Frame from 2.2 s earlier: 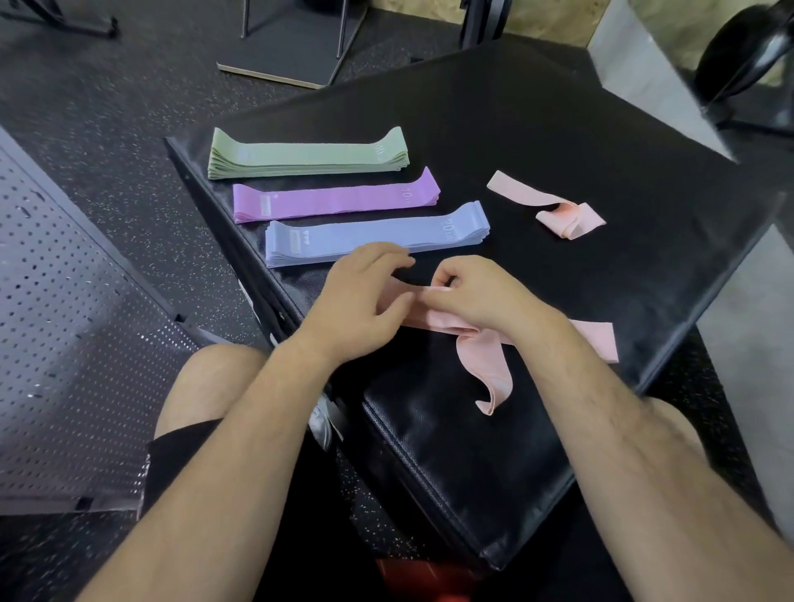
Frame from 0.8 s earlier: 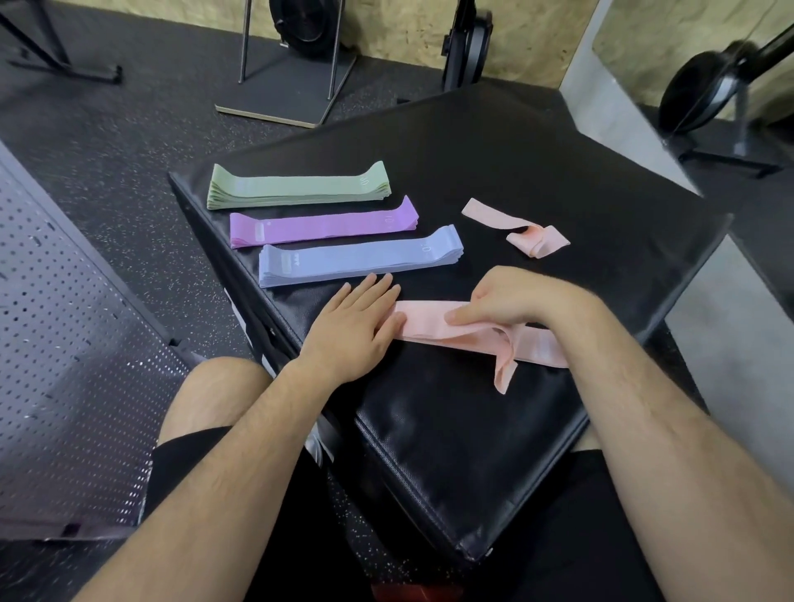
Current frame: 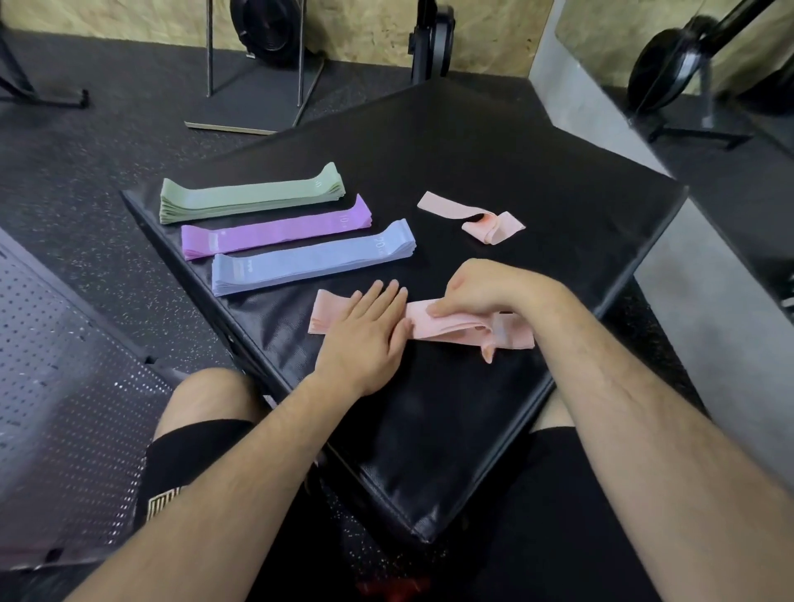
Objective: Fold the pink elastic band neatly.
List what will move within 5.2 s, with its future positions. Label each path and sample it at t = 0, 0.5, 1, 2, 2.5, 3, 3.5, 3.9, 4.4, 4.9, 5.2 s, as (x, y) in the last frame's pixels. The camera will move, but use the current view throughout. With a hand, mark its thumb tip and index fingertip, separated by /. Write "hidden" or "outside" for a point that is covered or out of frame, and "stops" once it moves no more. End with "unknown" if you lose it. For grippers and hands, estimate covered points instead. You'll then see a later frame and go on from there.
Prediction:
pink elastic band: (429, 318) (433, 318) (398, 318) (399, 319) hidden hidden hidden hidden hidden hidden hidden
pink elastic band: (479, 220) (479, 220) (479, 220) (479, 220) (479, 220) (481, 220) (507, 243) (515, 251) (509, 249) (477, 246) (441, 257)
left hand: (403, 319)/(400, 289) (405, 318)/(400, 287) (471, 323)/(466, 295) (477, 328)/(479, 297) (498, 272)/(500, 246) (484, 258)/(491, 256) (503, 269)/(522, 261) (487, 240)/(499, 244) (471, 259)/(519, 197) (390, 244)/(402, 243) (406, 197)/(415, 203)
right hand: (430, 310)/(459, 319) (468, 314)/(487, 315) (478, 315)/(490, 315) (519, 337)/(514, 323) (520, 285)/(510, 273) (520, 278)/(507, 265) (544, 259)/(532, 248) (535, 250)/(538, 212) (531, 222)/(523, 183) (511, 241)/(473, 223) (442, 245)/(440, 255)

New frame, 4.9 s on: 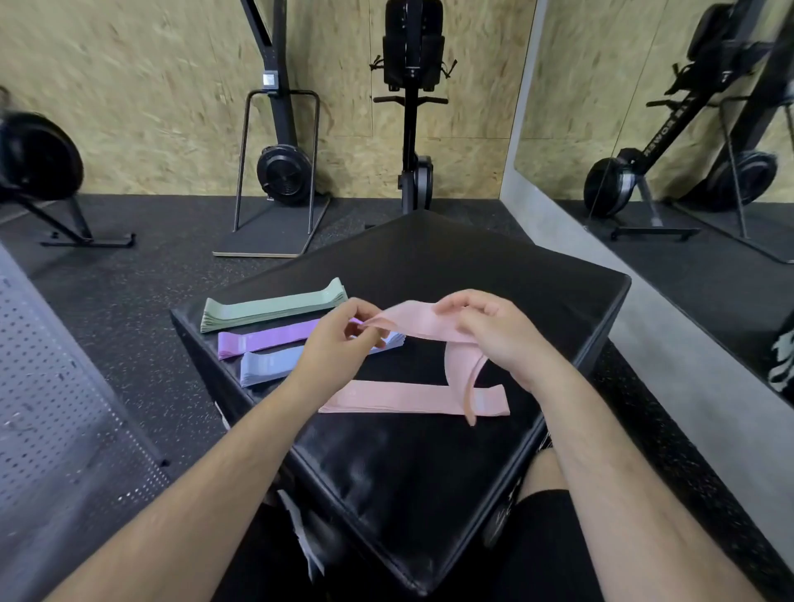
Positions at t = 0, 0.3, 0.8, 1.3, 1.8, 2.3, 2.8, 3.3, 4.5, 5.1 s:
pink elastic band: (442, 328) (414, 336) (424, 353) (405, 396) (404, 407) (401, 408) (404, 407) (408, 398) (423, 395) (444, 396)
left hand: (378, 330)/(386, 328) (384, 297)/(389, 301) (398, 302)/(386, 305) (351, 350)/(344, 357) (339, 416)/(333, 360) (340, 407)/(336, 370) (336, 390)/(339, 369) (335, 391)/(338, 371) (397, 393)/(388, 366) (442, 400)/(434, 373)
right hand: (460, 321)/(431, 311) (410, 326)/(411, 334) (420, 317)/(411, 323) (379, 359)/(377, 369) (367, 378)/(366, 382) (354, 382)/(359, 386) (359, 386)/(371, 389) (395, 393)/(421, 395) (444, 389)/(463, 390) (482, 383)/(475, 379)

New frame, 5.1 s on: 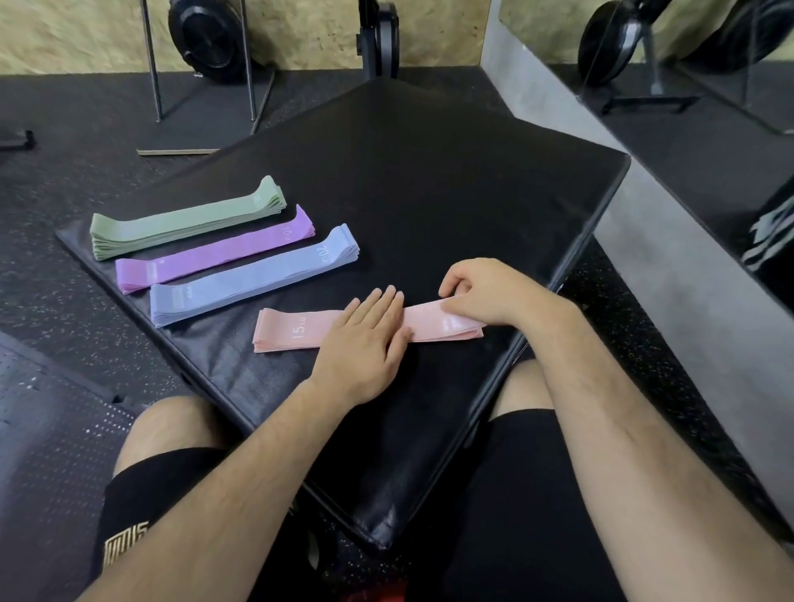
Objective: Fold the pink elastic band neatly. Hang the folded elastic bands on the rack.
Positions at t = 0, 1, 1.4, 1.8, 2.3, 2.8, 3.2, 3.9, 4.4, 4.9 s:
stack of pink elastic bands: (409, 331) (409, 331) (409, 331) (362, 331) (360, 339) (45, 286) outside outside outside outside
left hand: (403, 327)/(395, 294) (406, 325)/(395, 286) (370, 338)/(366, 302) (368, 343)/(362, 309) (366, 337)/(355, 324) (170, 270)/(115, 239) outside outside outside outside
right hand: (451, 304)/(443, 300) (463, 299)/(463, 318) (398, 321)/(386, 302) (399, 328)/(387, 312) (388, 319)/(382, 311) (215, 235)/(192, 213) outside outside outside outside

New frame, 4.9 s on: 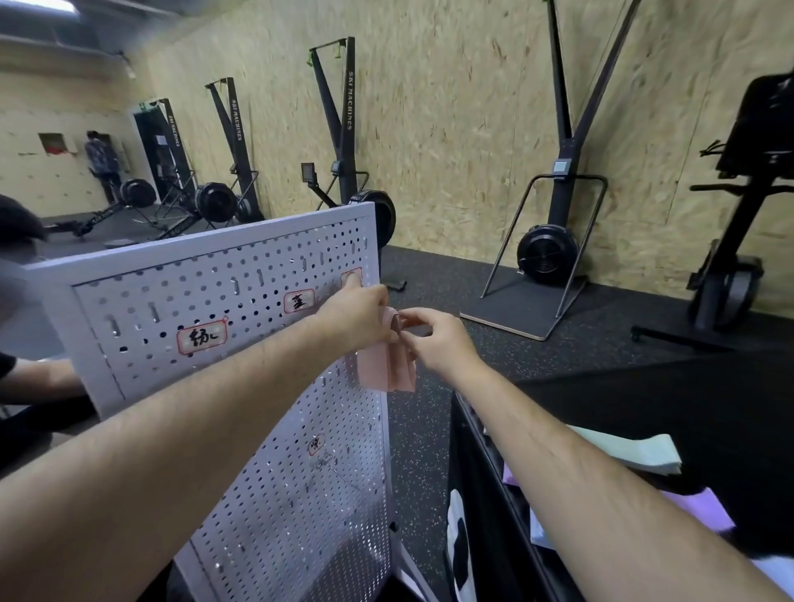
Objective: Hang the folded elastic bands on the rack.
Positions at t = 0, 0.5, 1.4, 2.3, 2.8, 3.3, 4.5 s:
stack of pink elastic bands: (386, 356) (408, 364) stops
stack of blue elastic bands: (541, 531) (541, 531) (652, 554) (637, 556) (651, 583) (676, 597) outside
left hand: (397, 335)/(382, 304) (543, 477)/(548, 434) (635, 550)/(624, 534) (660, 540)/(632, 501) (644, 543)/(624, 542) (679, 577)/(645, 565) (669, 560)/(616, 545)
right hand: (398, 330)/(394, 319) (575, 468)/(552, 442) (673, 561)/(669, 538) (676, 519)/(662, 490) (666, 556)/(699, 564) (679, 570)/(713, 580) outside

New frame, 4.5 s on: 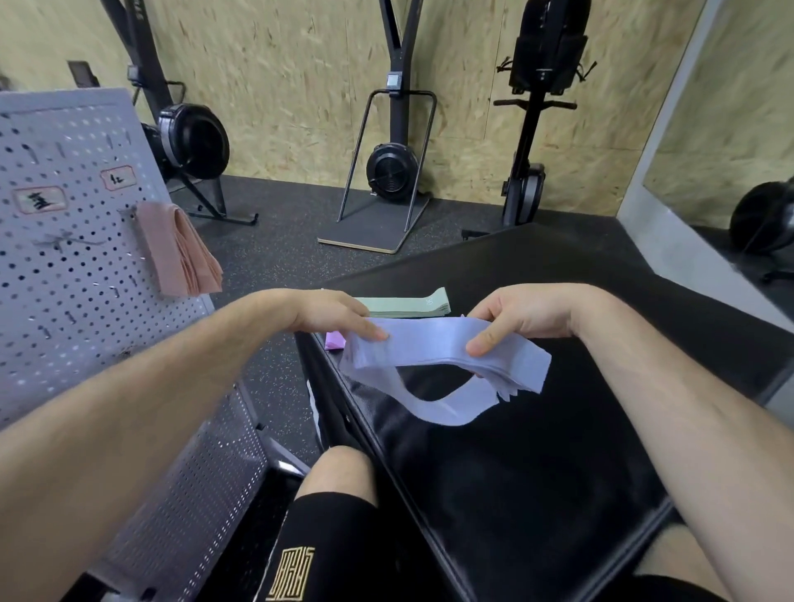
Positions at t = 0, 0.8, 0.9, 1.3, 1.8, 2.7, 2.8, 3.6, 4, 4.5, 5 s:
stack of blue elastic bands: (434, 348) (436, 333) (435, 335) (406, 308) (453, 337) (489, 405) (488, 407) (503, 435) (508, 402) (444, 354) (310, 335)
left hand: (390, 338)/(365, 343) (436, 256)/(443, 260) (444, 245)/(448, 254) (410, 210)/(423, 216) (401, 254)/(413, 256) (406, 383)/(416, 382) (407, 386)/(412, 382) (514, 465)/(521, 387) (524, 422)/(511, 396) (456, 358)/(447, 338) (328, 300)/(311, 284)
right hand: (468, 352)/(463, 357) (449, 365)/(440, 354) (444, 359)/(442, 337) (392, 335)/(385, 306) (476, 384)/(474, 373) (572, 434)/(572, 425) (569, 435)/(572, 425) (569, 440)/(576, 432) (569, 388)/(566, 381) (517, 370)/(526, 364) (327, 324)/(331, 291)

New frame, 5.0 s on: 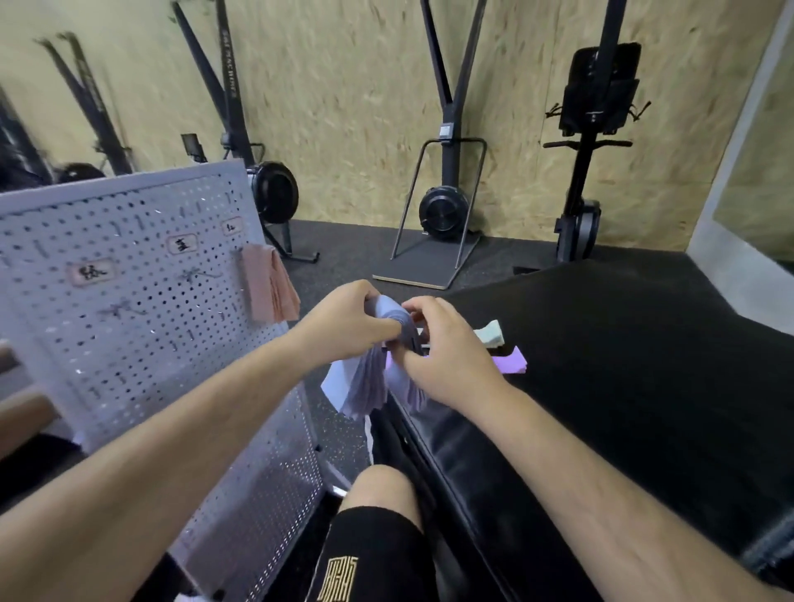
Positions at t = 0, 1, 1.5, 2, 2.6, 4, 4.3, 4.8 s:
stack of blue elastic bands: (377, 355) (232, 290) (218, 316) (234, 333) (219, 307) stops
stack of purple elastic bands: (506, 362) (506, 362) (506, 362) (506, 362) (442, 347) (333, 392) (269, 435) (185, 376)
left hand: (397, 323)/(383, 309) (225, 262)/(213, 238) (221, 281)/(206, 261) (237, 281)/(228, 257) (441, 368)/(438, 359) (364, 389)/(345, 377) (308, 421)/(291, 414) (252, 394)/(239, 380)
right hand: (395, 344)/(399, 316) (246, 251)/(237, 253) (231, 279)/(218, 271) (268, 298)/(258, 268) (460, 364)/(450, 356) (376, 377)/(373, 373) (323, 426)/(319, 422) (274, 374)/(267, 371)

